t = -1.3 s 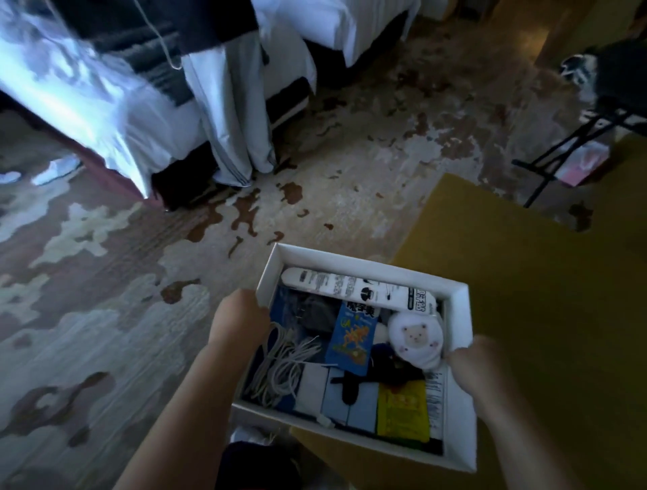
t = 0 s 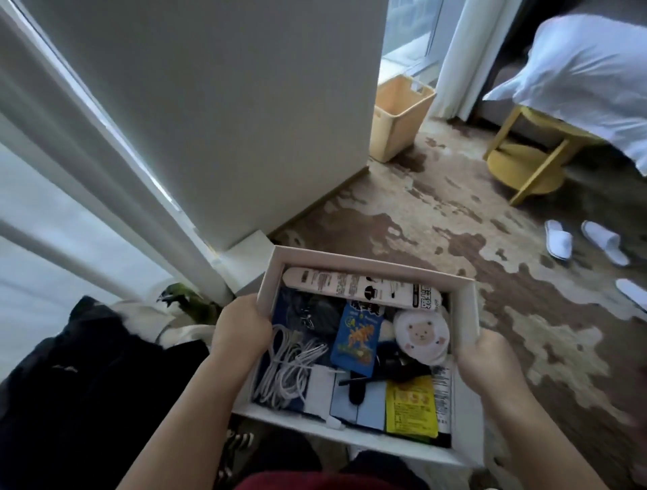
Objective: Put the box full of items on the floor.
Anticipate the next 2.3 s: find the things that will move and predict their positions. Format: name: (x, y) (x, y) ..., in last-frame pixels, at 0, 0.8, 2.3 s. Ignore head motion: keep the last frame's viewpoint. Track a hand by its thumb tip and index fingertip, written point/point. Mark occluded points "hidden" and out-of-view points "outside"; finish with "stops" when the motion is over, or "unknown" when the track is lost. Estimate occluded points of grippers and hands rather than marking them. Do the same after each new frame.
white cardboard box full of items: (359, 354) (269, 238) (248, 247)
left hand: (263, 308)/(262, 321) (212, 249)/(214, 254) (214, 262)/(216, 268)
right hand: (466, 349)/(463, 359) (317, 212)/(316, 211) (270, 228)/(274, 227)

